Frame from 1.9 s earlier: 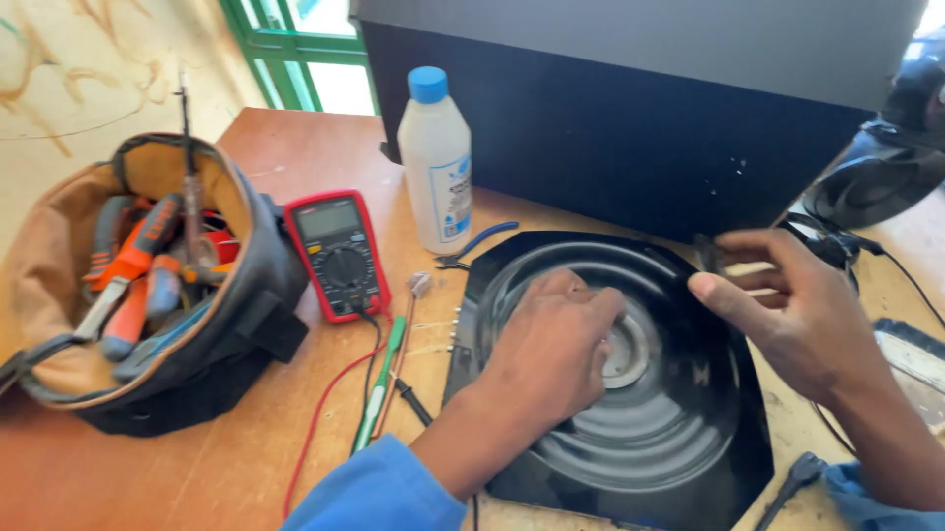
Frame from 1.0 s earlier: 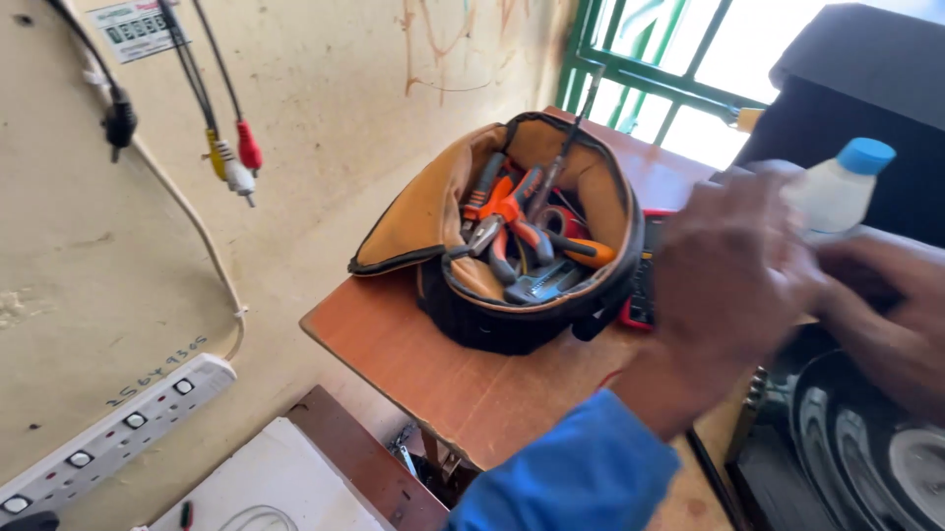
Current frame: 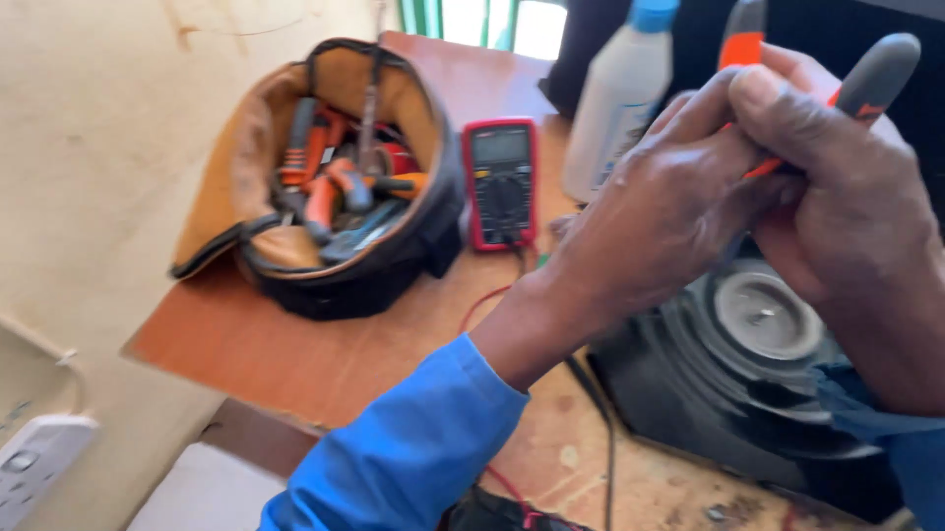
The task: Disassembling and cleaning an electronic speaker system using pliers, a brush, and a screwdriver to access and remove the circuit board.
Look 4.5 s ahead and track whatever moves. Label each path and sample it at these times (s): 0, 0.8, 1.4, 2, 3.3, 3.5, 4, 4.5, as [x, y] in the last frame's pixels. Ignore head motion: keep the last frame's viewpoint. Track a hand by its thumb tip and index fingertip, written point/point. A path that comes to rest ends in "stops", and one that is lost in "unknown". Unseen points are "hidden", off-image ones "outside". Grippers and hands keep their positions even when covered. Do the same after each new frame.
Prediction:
orange and grey pliers: [790, 125] [888, 225] [874, 231] [887, 250] [861, 246] [854, 247] [881, 263] [858, 248]
left hand: [789, 178]/[785, 164] [788, 279]/[799, 260] [787, 289]/[786, 274] [790, 304]/[794, 284] [817, 318]/[785, 277] [814, 318]/[784, 277] [829, 310]/[784, 285] [816, 325]/[844, 257]
right hand: [764, 85]/[723, 79] outside/[861, 149] outside/[879, 192] outside/[935, 216] [878, 284]/[880, 170] [883, 278]/[858, 163] outside/[862, 211] [930, 156]/[827, 144]

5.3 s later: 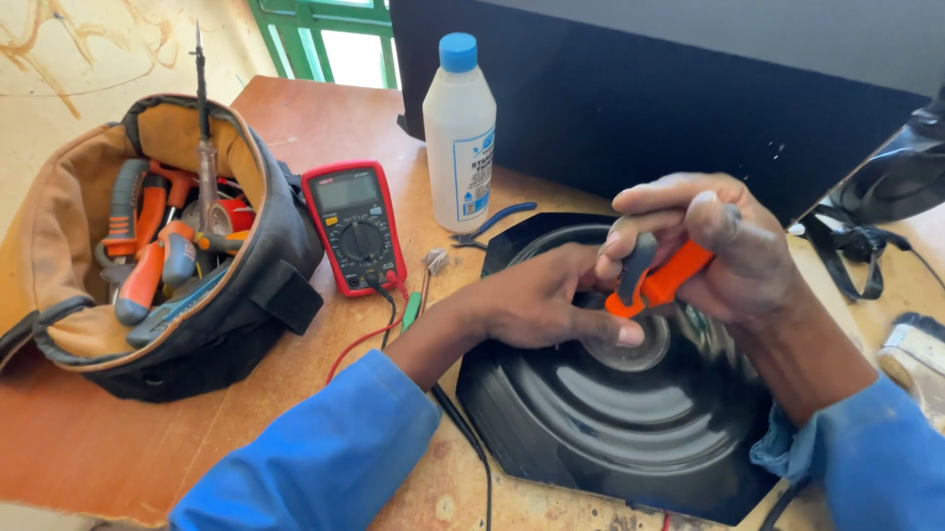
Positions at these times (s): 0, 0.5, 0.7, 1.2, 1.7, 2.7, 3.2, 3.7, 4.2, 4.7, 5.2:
orange and grey pliers: [653, 276] [674, 260] [675, 262] [742, 257] [787, 268] [748, 287] [692, 273] [713, 269] [691, 259] [684, 277] [694, 272]
left hand: [643, 339]/[651, 308] [646, 340]/[638, 303] [652, 347]/[648, 295] [668, 325]/[666, 268] [645, 331]/[657, 308] [674, 314]/[643, 286] [691, 319]/[638, 272] [685, 328]/[663, 247] [669, 283]/[638, 274] [700, 318]/[655, 249] [695, 299]/[647, 225]
right hand: [703, 212]/[623, 200] [597, 264]/[665, 151] [640, 258]/[650, 181] [699, 251]/[625, 193] [653, 261]/[717, 179] [630, 243]/[728, 167] [683, 234]/[666, 176] [681, 285]/[685, 182] [614, 244]/[681, 171] [729, 223]/[645, 159] [616, 223]/[733, 161]

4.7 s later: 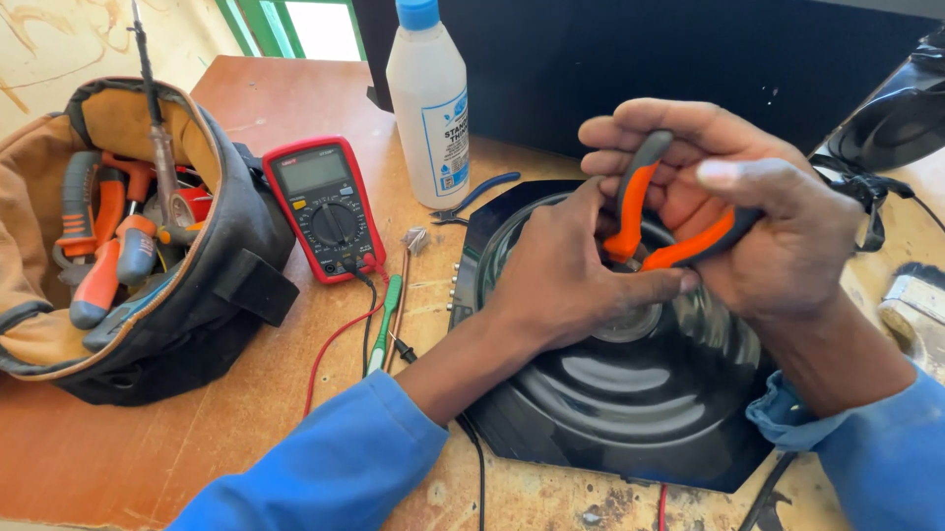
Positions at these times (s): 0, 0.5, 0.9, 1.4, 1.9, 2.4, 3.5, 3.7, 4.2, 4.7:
black octagonal speaker front panel: [616, 329] [616, 329] [616, 329] [616, 329] [616, 329] [616, 329] [616, 329] [602, 323] [627, 317] [679, 207]
orange and grey pliers: [657, 229] [670, 223] [697, 230] [722, 212] [771, 185] [888, 219] [745, 234] [830, 292] stops
left hand: [691, 283]/[643, 213] [686, 262]/[633, 188] [695, 301]/[667, 220] [646, 315]/[634, 293] [639, 286]/[639, 281] [567, 237]/[571, 235] [486, 228]/[495, 234] [481, 230]/[492, 235] [472, 197]/[483, 190] [362, 148]/[371, 140]
right hand: [718, 175]/[626, 113] [597, 186]/[721, 107] [659, 158]/[689, 128] [735, 107]/[762, 88] [873, 38]/[883, 64] [820, 108]/[872, 110] [733, 240]/[784, 265] [696, 293]/[783, 274] [715, 315]/[794, 264] [817, 279]/[845, 223]

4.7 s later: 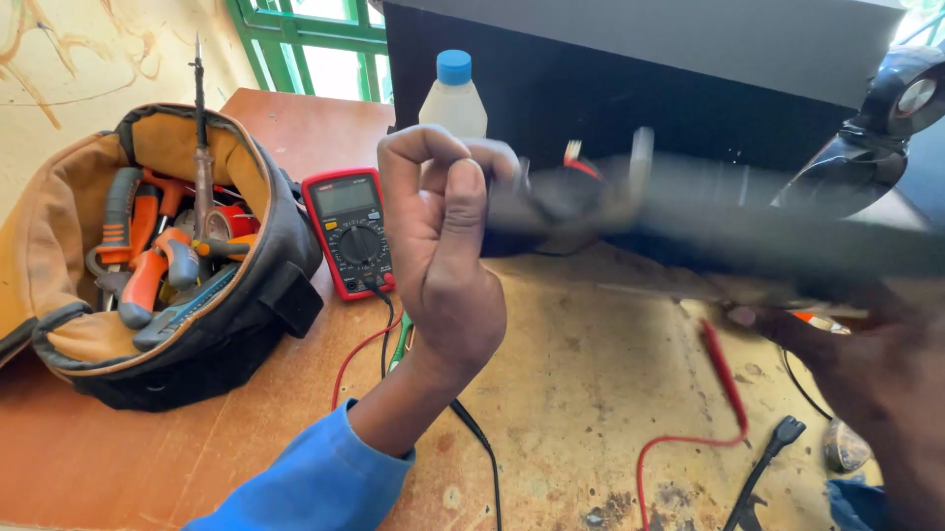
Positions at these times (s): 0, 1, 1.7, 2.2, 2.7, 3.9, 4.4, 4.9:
black octagonal speaker front panel: [679, 236] [684, 219] [680, 161] [671, 162] [672, 163] [674, 160] [663, 169] [668, 165]
wooden-handled paint brush: [845, 442] [845, 442] [896, 360] [930, 319] [691, 309] [665, 268] [693, 305] [673, 268]
left hand: [468, 172]/[464, 168] [470, 116]/[474, 111] [491, 50]/[501, 38] [488, 52]/[496, 40] [493, 55]/[501, 45] [494, 50]/[506, 43] [494, 46]/[503, 44] [496, 54]/[505, 48]
right hand: [786, 301]/[805, 256] [769, 294]/[794, 249] [855, 384]/[907, 357] [918, 372]/[943, 348] [730, 312]/[695, 280] [648, 323]/[668, 304] [721, 354]/[701, 288] [691, 329]/[694, 253]

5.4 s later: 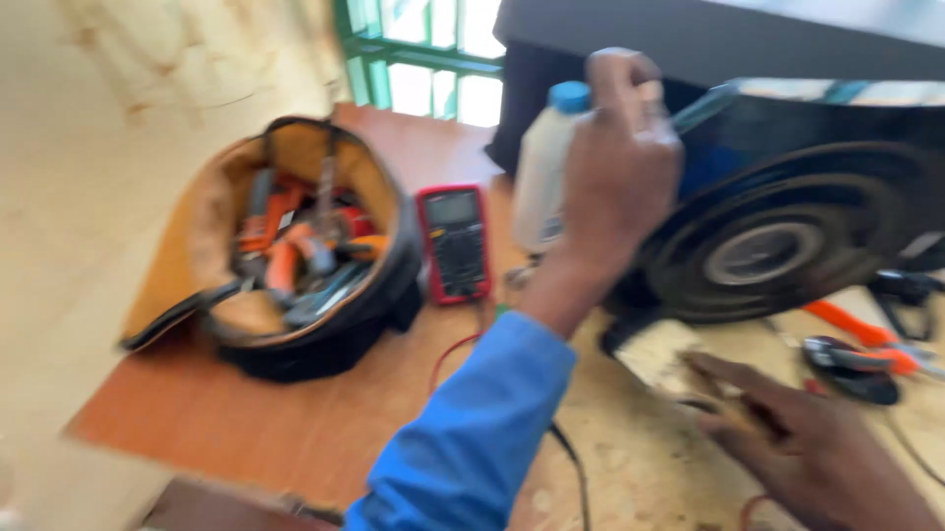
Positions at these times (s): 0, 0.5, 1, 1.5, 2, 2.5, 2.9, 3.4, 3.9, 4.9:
black octagonal speaker front panel: [775, 207] [777, 205] [796, 208] [782, 208] [775, 208] [786, 211] [784, 206] [777, 205] stops
wooden-handled paint brush: [679, 372] [666, 384] [728, 387] [728, 394] stops
left hand: [643, 92]/[641, 80] [637, 86]/[635, 80] [641, 89]/[645, 93] [618, 91]/[630, 83] [620, 87]/[633, 87] [624, 91]/[636, 90] [621, 92]/[634, 94] [621, 90]/[631, 93] [617, 92]/[627, 92] [613, 92]/[623, 92]
right hand: [693, 424]/[680, 354] [705, 424]/[681, 375] [719, 426]/[709, 379] [754, 375]/[752, 305] [695, 341]/[712, 259] [716, 276]/[748, 273] [703, 269]/[803, 228] [713, 258]/[777, 237] [709, 248]/[766, 222] [698, 255]/[785, 218]

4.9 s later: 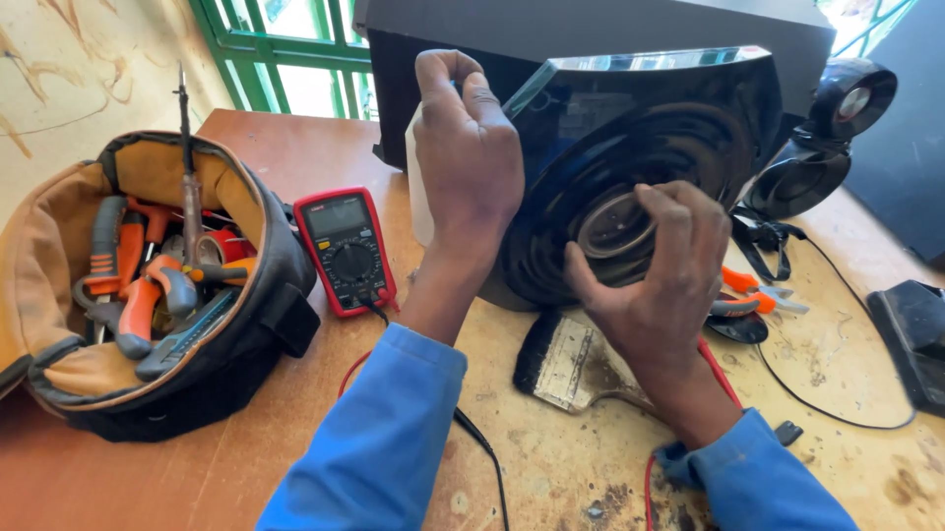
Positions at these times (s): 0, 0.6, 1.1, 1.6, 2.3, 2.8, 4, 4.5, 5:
black octagonal speaker front panel: [628, 184] [626, 185] [599, 203] [585, 213] [590, 214] [592, 202] [610, 194] [633, 194] [667, 208]
clear-handled tester screwdriver: hidden hidden hidden hidden hidden hidden [756, 213] [787, 227] [797, 227]
left hand: [465, 85]/[476, 85] [466, 87]/[472, 85] [441, 95]/[459, 91] [434, 109]/[448, 104] [426, 92]/[434, 87] [430, 76]/[438, 73] [448, 67]/[448, 62] [512, 35]/[514, 28] [576, 36]/[579, 18]
right hand: [575, 239]/[641, 195] [588, 239]/[641, 205] [609, 254]/[656, 196] [648, 261]/[671, 231] [719, 290]/[713, 291] [665, 280]/[683, 278] [780, 218]/[750, 202] [751, 228]/[744, 215] [778, 229]/[788, 209]

